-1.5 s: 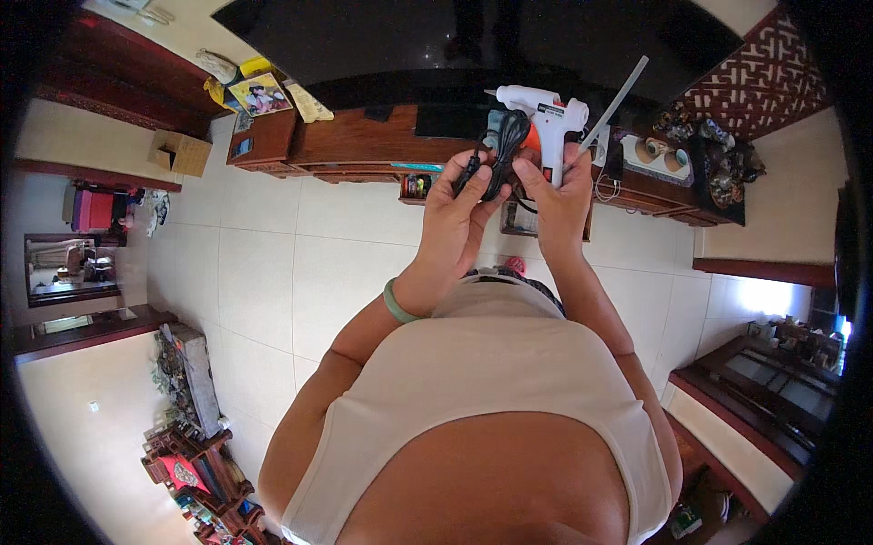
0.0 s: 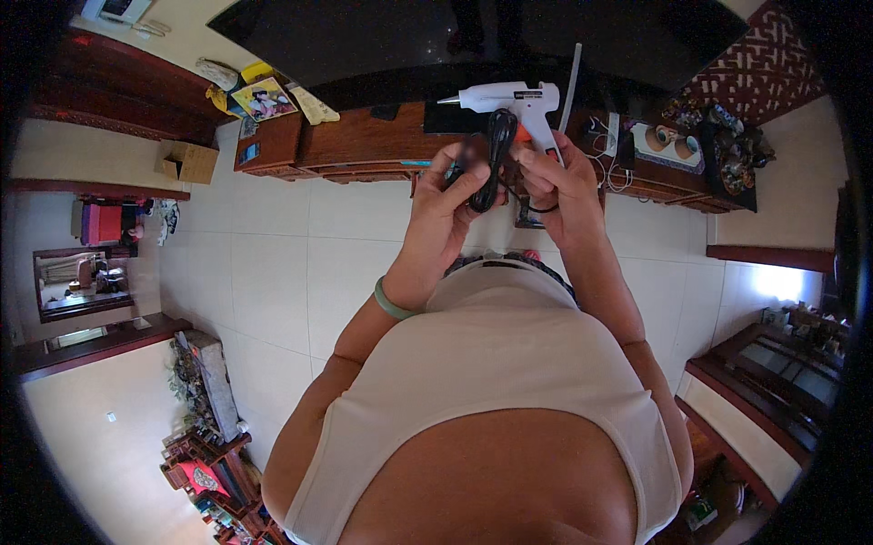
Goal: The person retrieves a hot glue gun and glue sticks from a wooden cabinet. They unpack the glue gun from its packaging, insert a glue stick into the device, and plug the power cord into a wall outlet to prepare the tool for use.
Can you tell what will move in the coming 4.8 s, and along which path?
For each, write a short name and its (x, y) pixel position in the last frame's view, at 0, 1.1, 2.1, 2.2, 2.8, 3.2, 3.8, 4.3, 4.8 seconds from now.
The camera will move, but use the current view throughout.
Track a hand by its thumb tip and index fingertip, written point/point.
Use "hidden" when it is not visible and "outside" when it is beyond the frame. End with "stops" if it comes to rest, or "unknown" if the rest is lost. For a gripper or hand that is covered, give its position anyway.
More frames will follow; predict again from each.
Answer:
white hot glue gun with black cord: (527, 109) (510, 131) (468, 139) (464, 137) (369, 143) (291, 195) (242, 185) (263, 140) (267, 154)
translucent glue stick: (570, 93) (561, 92) (519, 73) (511, 80) (399, 83) (296, 142) (243, 154) (274, 119) (278, 138)
thin black twist tie: hidden (484, 181) (454, 199) (449, 198) (367, 208) (307, 240) (242, 202) hidden hidden
left hand: (479, 169)/(471, 150) (472, 186)/(474, 174) (442, 203)/(443, 204) (437, 201)/(437, 200) (361, 222)/(360, 214) (296, 249)/(303, 246) (241, 212)/(237, 212) (227, 172)/(222, 164) (268, 168)/(257, 167)
right hand: (525, 152)/(533, 136) (491, 176)/(524, 168) (462, 199)/(507, 176) (457, 195)/(498, 174) (371, 198)/(402, 170) (306, 238)/(324, 204) (249, 193)/(260, 187) (257, 151)/(275, 145) (257, 167)/(265, 164)

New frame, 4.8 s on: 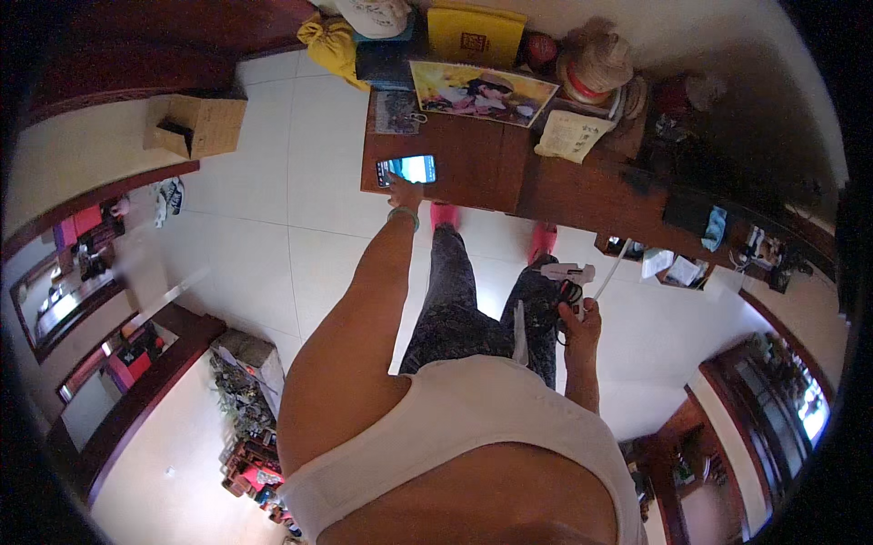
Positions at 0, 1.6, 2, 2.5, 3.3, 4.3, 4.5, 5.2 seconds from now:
white hot glue gun with black cord: (572, 278) (520, 365) (535, 347) (507, 327) (552, 363) (584, 483) stops
translucent glue stick: (611, 271) (517, 389) (566, 373) (548, 350) (589, 398) (584, 501) (588, 502) (596, 514)
thin black twist tie: hidden (502, 382) hidden hidden (495, 364) (541, 489) (544, 493) (539, 464)
left hand: (417, 185)/(386, 175) (484, 385)/(493, 383) (412, 226)/(403, 197) (412, 211)/(394, 179) (491, 357)/(481, 360) (533, 482)/(537, 491) (536, 487)/(547, 493) (553, 462)/(546, 455)
right hand: (562, 305)/(576, 302) (507, 386)/(512, 379) (513, 362)/(519, 367) (485, 343)/(490, 353) (512, 379)/(526, 393) (539, 493)/(552, 478) (544, 495)/(556, 477) (537, 489)/(551, 489)

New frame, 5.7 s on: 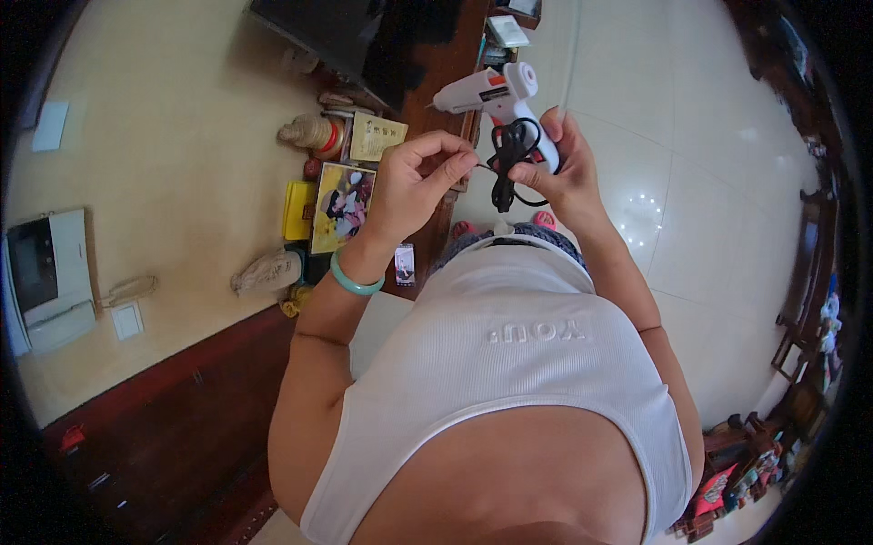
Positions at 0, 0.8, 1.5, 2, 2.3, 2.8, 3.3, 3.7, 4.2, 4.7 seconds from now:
white hot glue gun with black cord: (502, 99) (423, 89) (398, 104) (435, 134) (443, 152) (433, 151) (462, 123) (512, 110) (528, 111) (518, 111)
translucent glue stick: (572, 57) (479, 63) (452, 72) (457, 79) (462, 102) (453, 94) (503, 78) (575, 90) (597, 99) (590, 90)
thin black twist tie: (484, 166) (412, 166) (392, 178) hidden hidden hidden (458, 190) (492, 178) stops
left hand: (472, 160)/(472, 157) (398, 175)/(405, 184) (392, 202)/(398, 204) (444, 294)/(413, 290) (445, 286)/(416, 285) (448, 233)/(445, 226) (451, 199)/(456, 194) (487, 188)/(490, 181) (487, 189)/(487, 178) (480, 175)/(482, 174)
right hand: (508, 169)/(548, 139) (426, 160)/(464, 121) (406, 169)/(442, 127) (440, 175)/(468, 151) (449, 193)/(470, 170) (441, 192)/(463, 168) (469, 168)/(500, 151) (518, 168)/(539, 153) (529, 174)/(552, 158) (518, 173)/(550, 157)

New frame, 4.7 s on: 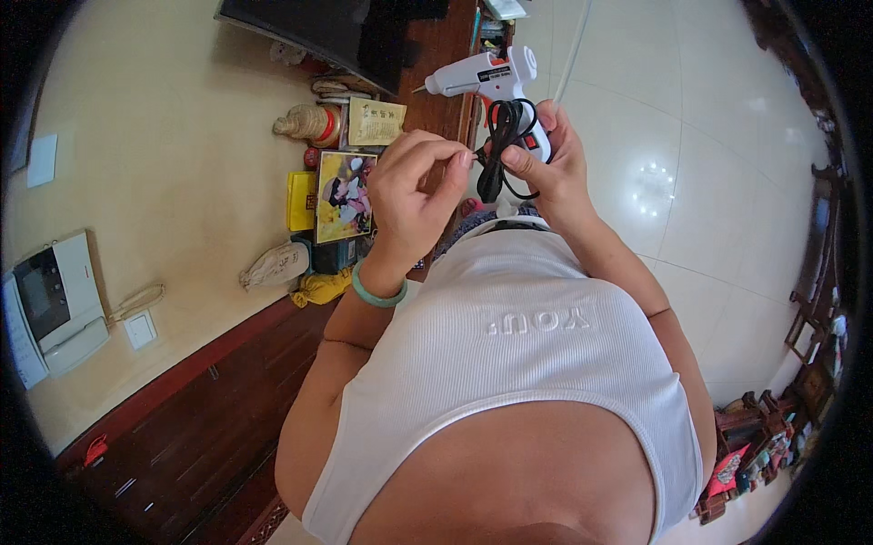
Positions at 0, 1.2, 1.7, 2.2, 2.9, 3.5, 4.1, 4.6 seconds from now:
white hot glue gun with black cord: (496, 82) (485, 91) (481, 95) (495, 89) (499, 83) (467, 110) (511, 87) (507, 92)
translucent glue stick: (574, 52) (555, 59) (552, 62) (561, 66) (565, 67) (526, 83) (593, 63) (596, 64)
thin black twist tie: (476, 154) (481, 162) (480, 168) (482, 164) (492, 167) (482, 162) (482, 166) (487, 173)
left hand: (462, 155)/(463, 154) (468, 160)/(463, 154) (462, 161)/(476, 168) (470, 174)/(469, 161) (481, 175)/(479, 168) (468, 172)/(465, 166) (466, 174)/(472, 166) (472, 180)/(477, 167)
right hand: (502, 150)/(539, 129) (501, 153)/(510, 125) (502, 163)/(514, 136) (512, 145)/(520, 126) (518, 137)/(518, 117) (499, 147)/(500, 136) (510, 155)/(546, 138) (504, 167)/(548, 146)

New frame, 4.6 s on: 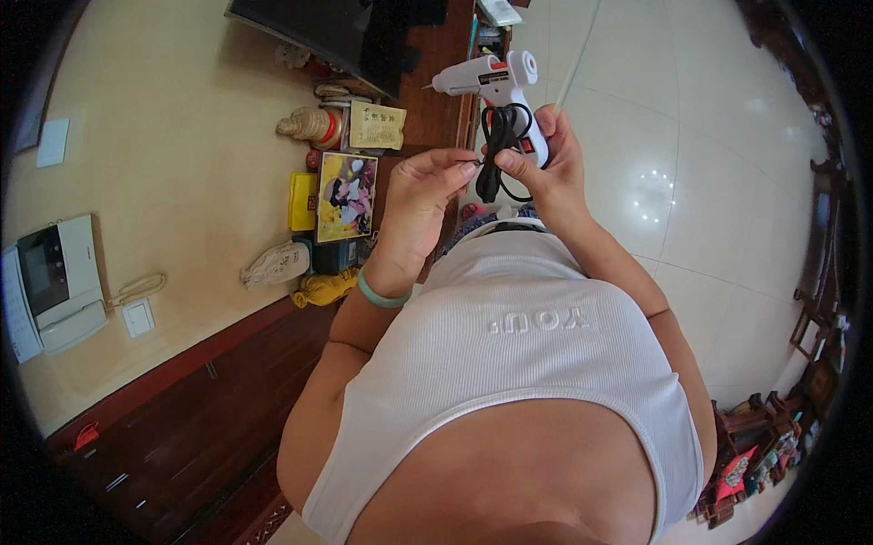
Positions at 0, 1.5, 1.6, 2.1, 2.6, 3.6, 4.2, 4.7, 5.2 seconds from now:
white hot glue gun with black cord: (496, 83) (476, 103) (475, 105) (522, 90) (541, 76) (528, 125) (539, 91) (662, 42) (768, 58)
translucent glue stick: (580, 54) (534, 73) (533, 74) (587, 82) (606, 79) (575, 97) (607, 79) (716, 51) (778, 67)
thin black twist tie: (479, 162) (482, 154) (482, 157) (513, 183) (511, 196) hidden hidden hidden hidden
left hand: (464, 169)/(469, 157) (469, 162)/(477, 161) (472, 165)/(482, 167) (499, 196)/(488, 195) (489, 212)/(466, 205) (414, 200)/(410, 200) (484, 130)/(508, 118) (642, 92)/(642, 74) outside/(605, 0)
right hand: (494, 154)/(537, 135) (499, 146)/(514, 138) (498, 149)/(512, 140) (513, 141)/(536, 129) (531, 129)/(549, 114) (520, 172)/(549, 160) (516, 142)/(563, 142) (666, 86)/(679, 94) (762, 79)/(764, 86)

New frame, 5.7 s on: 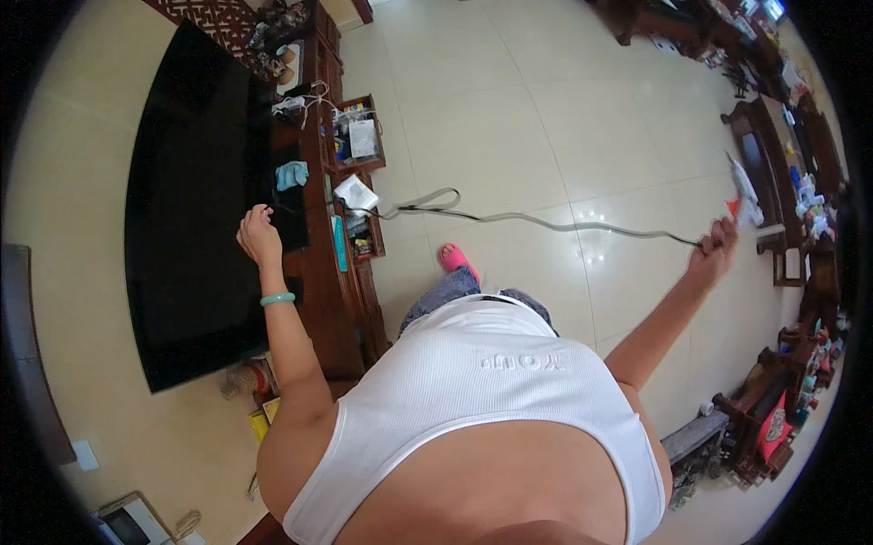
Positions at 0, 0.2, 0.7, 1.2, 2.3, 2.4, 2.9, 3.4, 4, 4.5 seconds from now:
white hot glue gun with black cord: (743, 195) (767, 181) (750, 80) (568, 35) (513, 47) (513, 47) (502, 42) (524, 40) (533, 68) (538, 77)
translucent glue stick: (750, 242) (778, 239) (772, 121) (614, 11) (584, 50) (584, 50) (588, 62) (596, 79) (601, 89) (600, 90)
left hand: (264, 212)/(267, 209) (247, 191)/(250, 189) (260, 172)/(263, 170) (512, 42)/(534, 51) (492, 35)/(508, 44) (493, 34)/(508, 45) (493, 36)/(496, 40) (541, 50)/(519, 29) (567, 85)/(563, 63) (580, 94)/(569, 70)
right hand: (734, 222)/(727, 220) (760, 223)/(755, 220) (744, 120)/(740, 116) (577, 66)/(601, 67) (628, 82)/(625, 66) (627, 83)/(625, 66) (632, 88)/(631, 75) (611, 93)/(615, 82) (608, 93)/(611, 86) (601, 97)/(609, 82)

